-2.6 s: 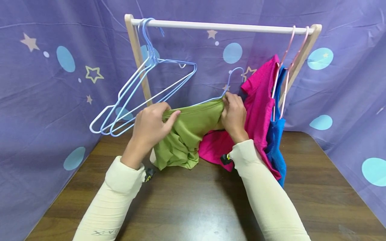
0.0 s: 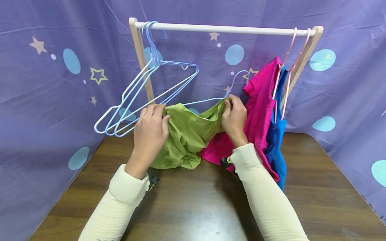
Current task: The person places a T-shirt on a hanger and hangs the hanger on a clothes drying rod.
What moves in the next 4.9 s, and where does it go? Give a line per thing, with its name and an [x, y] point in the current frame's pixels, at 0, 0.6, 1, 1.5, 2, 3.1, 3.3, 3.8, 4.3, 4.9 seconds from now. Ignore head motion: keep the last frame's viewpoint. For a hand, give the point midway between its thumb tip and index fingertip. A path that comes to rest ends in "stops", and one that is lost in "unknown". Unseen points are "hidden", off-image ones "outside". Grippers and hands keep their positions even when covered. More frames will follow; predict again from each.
green T-shirt: [186, 137] [185, 140] [186, 141] [187, 140] [190, 138] [185, 136] [184, 134] [182, 134] [179, 134] [177, 134]
light blue wire hanger: [224, 98] [225, 100] [223, 101] [220, 101] [216, 101] [202, 98] [198, 97] [197, 96] [193, 96] [191, 94]
left hand: [163, 110] [158, 117] [162, 118] [166, 117] [172, 115] [164, 113] [160, 113] [159, 110] [153, 109] [152, 109]

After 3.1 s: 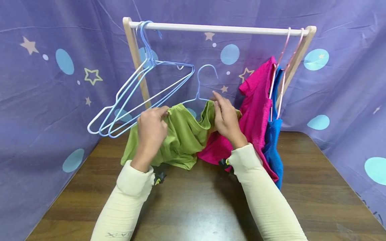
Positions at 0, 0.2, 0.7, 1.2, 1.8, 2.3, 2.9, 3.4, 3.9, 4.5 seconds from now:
green T-shirt: [181, 136] [180, 134] [178, 134] [175, 135] [173, 135] [172, 134] [173, 134] [180, 137] stops
light blue wire hanger: [198, 98] [194, 97] [193, 96] [189, 96] [187, 94] [184, 96] [189, 98] [198, 102] stops
left hand: [160, 114] [156, 113] [154, 110] [149, 109] [147, 109] [142, 110] [150, 110] [162, 114] [153, 120] [166, 117]
right hand: [211, 98] [219, 101] [213, 104] [219, 106] [214, 104] [219, 108] [212, 103] [197, 102] stops

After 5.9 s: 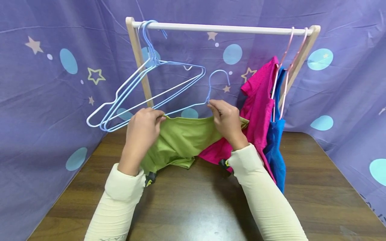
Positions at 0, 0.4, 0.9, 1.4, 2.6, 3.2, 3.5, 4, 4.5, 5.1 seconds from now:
green T-shirt: [181, 139] [182, 139] [182, 138] [184, 139] [186, 137] [190, 132] [192, 131] [201, 125] [206, 122] [210, 129]
light blue wire hanger: [207, 103] [206, 102] [205, 99] [205, 99] [204, 90] [209, 79] [210, 75] [215, 69] [220, 62] [242, 55]
left hand: [160, 117] [160, 115] [160, 114] [161, 118] [166, 121] [154, 122] [148, 117] [152, 109] [151, 114] [152, 113]
right hand: [204, 104] [203, 101] [196, 108] [198, 98] [202, 89] [207, 76] [208, 72] [213, 65] [217, 56] [237, 51]

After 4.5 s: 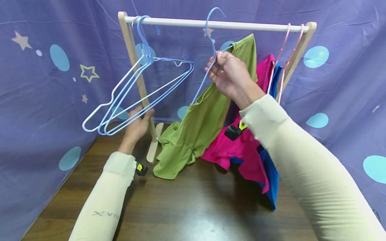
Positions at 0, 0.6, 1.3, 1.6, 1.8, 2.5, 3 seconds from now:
green T-shirt: [202, 120] [206, 127] [219, 127] [223, 127] [222, 128] [228, 130] [233, 131]
light blue wire hanger: [215, 59] [238, 52] [259, 59] [262, 64] [263, 67] [265, 73] [273, 73]
right hand: [213, 53] [233, 48] [255, 50] [260, 56] [266, 57] [256, 68] [271, 71]

